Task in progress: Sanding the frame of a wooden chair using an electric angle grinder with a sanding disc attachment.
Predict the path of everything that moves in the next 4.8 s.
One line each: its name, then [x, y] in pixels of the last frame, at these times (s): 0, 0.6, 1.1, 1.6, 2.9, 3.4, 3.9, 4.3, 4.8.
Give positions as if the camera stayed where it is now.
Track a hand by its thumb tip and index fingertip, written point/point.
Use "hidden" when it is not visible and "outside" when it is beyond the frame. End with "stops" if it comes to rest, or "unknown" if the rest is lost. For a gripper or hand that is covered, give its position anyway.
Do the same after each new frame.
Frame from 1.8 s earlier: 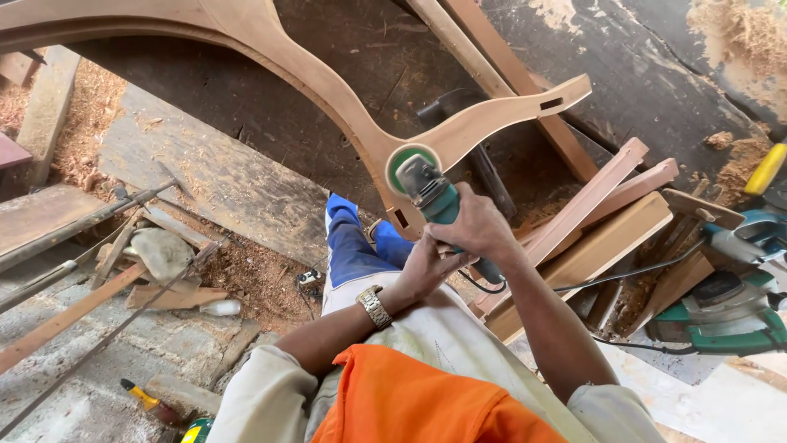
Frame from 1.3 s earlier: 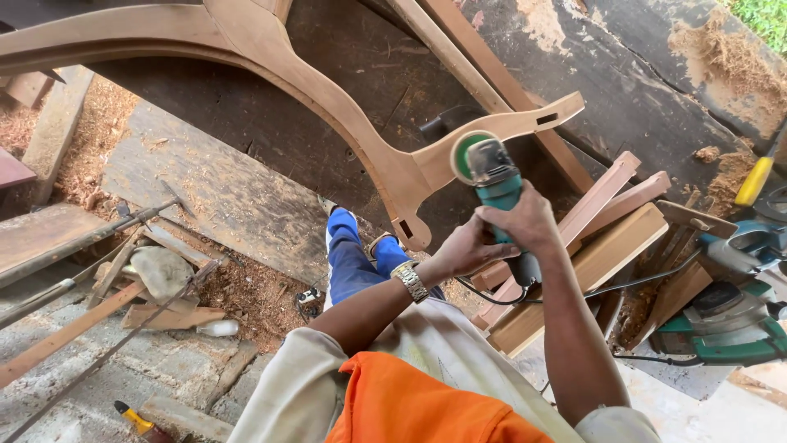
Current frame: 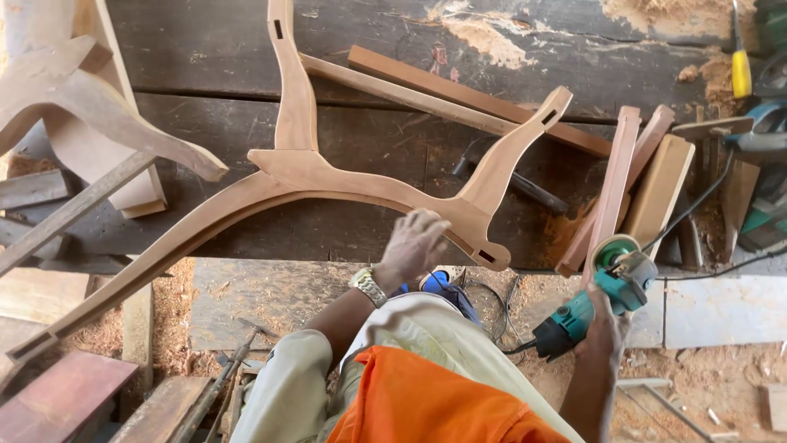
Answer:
teal angle grinder with sanding disc: [593, 302] [607, 300] [620, 266] [673, 313] [568, 276] [450, 236] [405, 222] [400, 221] [421, 226]
pinkish wooden rail with tenon ends: [611, 194] [611, 194] [611, 194] [574, 163] [451, 187] [464, 186] stops
left hand: [445, 249]/[447, 228] [362, 192]/[371, 164] [450, 203]/[452, 176] [600, 223]/[563, 232] [372, 209]/[377, 180] [350, 195]/[351, 166] stops
right hand: [592, 286]/[604, 281] [607, 289]/[630, 316] [613, 257]/[626, 254] [671, 300]/[677, 301] [553, 271]/[569, 262] [428, 246]/[449, 232] [384, 234]/[414, 218] [380, 233]/[410, 217] [399, 235]/[429, 221]

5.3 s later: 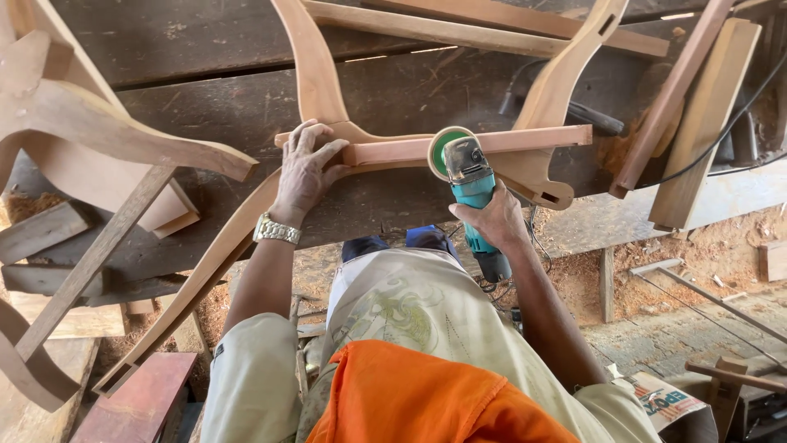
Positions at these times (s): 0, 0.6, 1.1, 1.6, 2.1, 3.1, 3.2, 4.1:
teal angle grinder with sanding disc: [475, 194] [548, 184] [598, 189] [587, 184] [448, 183] [486, 177] [482, 178] [435, 177]
pinkish wooden rail with tenon ends: [457, 145] [459, 137] [468, 140] [469, 139] [491, 137] [481, 137] [481, 138] [471, 140]
left hand: [345, 173]/[345, 146] [344, 168]/[344, 137] [349, 165]/[348, 137] [352, 166]/[351, 135] [376, 158]/[373, 129] [380, 158]/[374, 129] [378, 159]/[373, 133] [373, 154]/[369, 132]
right hand: [454, 209]/[480, 187] [525, 193]/[545, 179] [576, 192]/[589, 184] [566, 188]/[576, 174] [431, 198]/[453, 175] [462, 189]/[482, 176] [457, 191]/[476, 177] [413, 192]/[436, 174]

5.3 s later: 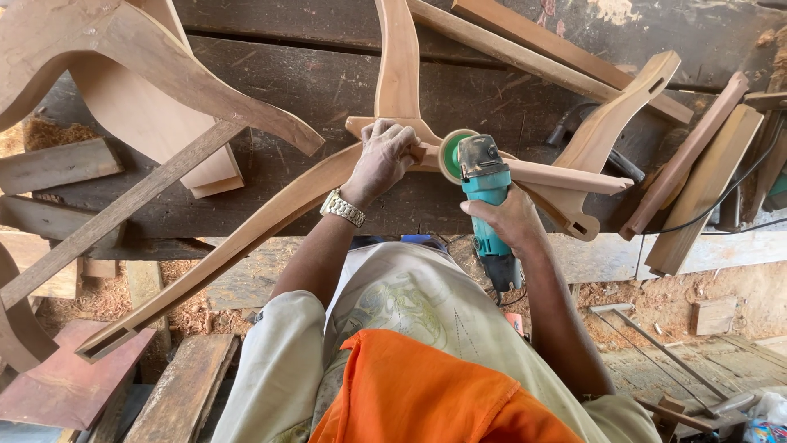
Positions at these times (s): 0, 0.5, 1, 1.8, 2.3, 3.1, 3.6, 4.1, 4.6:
teal angle grinder with sanding disc: [487, 197] [478, 202] [464, 196] [492, 208] [468, 204] [498, 214] [531, 227] [583, 242] [625, 250]
left hand: [415, 159]/[416, 147] [409, 157]/[408, 145] [410, 153]/[410, 145] [403, 152]/[409, 144] [409, 154]/[412, 144] [407, 150]/[413, 145] [395, 153]/[406, 148] stops
right hand: [465, 208]/[476, 200] [456, 214]/[473, 196] [445, 212]/[466, 196] [472, 218]/[491, 206] [448, 218]/[473, 199] [478, 224]/[500, 209] [512, 233]/[531, 221] [564, 244]/[578, 238] [609, 251]/[616, 245]

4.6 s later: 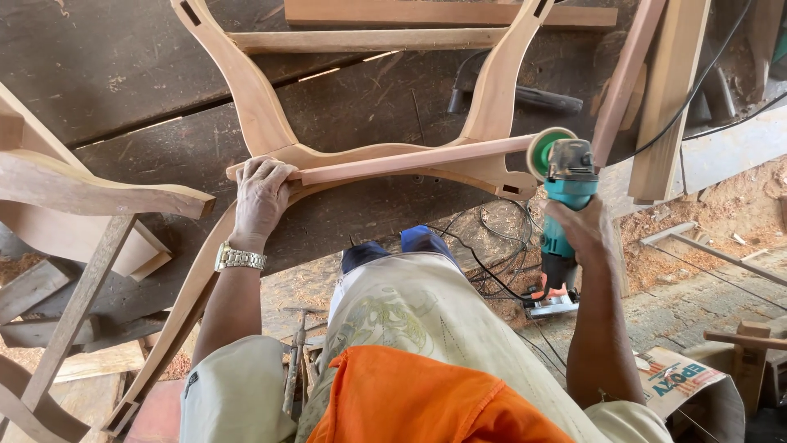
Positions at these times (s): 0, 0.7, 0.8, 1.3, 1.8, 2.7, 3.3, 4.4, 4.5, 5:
teal angle grinder with sanding disc: [567, 198] [537, 200] [525, 200] [454, 195] [389, 213] [362, 208] [385, 198] [352, 199] [357, 199] [395, 200]
pinkish wooden rail with tenon ends: [421, 158] [416, 157] [416, 155] [414, 152] [407, 154] [399, 152] stops
left hand: [288, 185]/[295, 171] [290, 179]/[295, 166] [289, 178]/[295, 166] [291, 178]/[296, 169] [300, 182]/[292, 175] [294, 180]/[282, 168] [285, 167]/[286, 140] [281, 178]/[279, 153] [280, 178]/[279, 153] [282, 184]/[278, 156]
right hand: [546, 206]/[560, 194] [513, 208]/[530, 196] [501, 209]/[513, 194] [433, 210]/[456, 192] [370, 234]/[399, 205] [347, 230]/[375, 204] [362, 216]/[387, 192] [333, 217]/[362, 190] [339, 219]/[369, 194] [374, 217]/[404, 192]

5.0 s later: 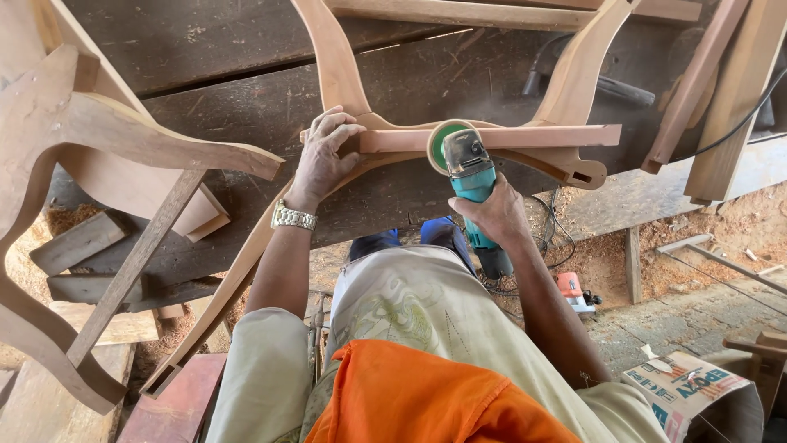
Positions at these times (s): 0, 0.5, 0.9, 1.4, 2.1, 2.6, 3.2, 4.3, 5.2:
teal angle grinder with sanding disc: [473, 188] [518, 196] [555, 202] [602, 205] [621, 205] [577, 210] [491, 203] [475, 205] [573, 215]
pinkish wooden rail with tenon ends: [480, 138] [475, 144] [469, 149] [472, 148] [477, 146] [465, 147] [467, 142] [470, 138] [465, 148]
left hand: [359, 162]/[362, 132] [353, 166]/[356, 137] [347, 167]/[350, 136] [347, 165]/[353, 135] [347, 163]/[351, 134] [340, 167]/[343, 135] [359, 171]/[362, 124] [360, 176]/[362, 145] [352, 183]/[354, 152]
right hand: [453, 203]/[481, 182] [496, 208]/[522, 189] [534, 211]/[550, 198] [580, 211]/[594, 203] [599, 208]/[610, 200] [555, 215]/[565, 207] [470, 217]/[497, 198] [458, 223]/[484, 204] [550, 221]/[563, 214]

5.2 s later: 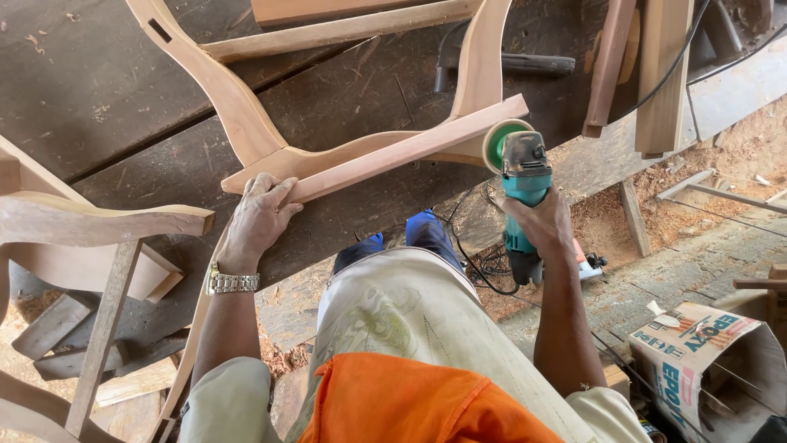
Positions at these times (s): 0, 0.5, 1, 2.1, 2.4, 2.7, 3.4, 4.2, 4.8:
teal angle grinder with sanding disc: [525, 192] [507, 191] [463, 200] [469, 200] [510, 188] [479, 196] [494, 190] [503, 187] [440, 208]
right hand: [502, 203]/[518, 192] [483, 206]/[503, 187] [445, 221]/[469, 197] [449, 218]/[472, 195] [486, 202]/[502, 190] [459, 213]/[479, 190] [473, 205]/[496, 186] [481, 201]/[498, 187] [423, 234]/[450, 203]

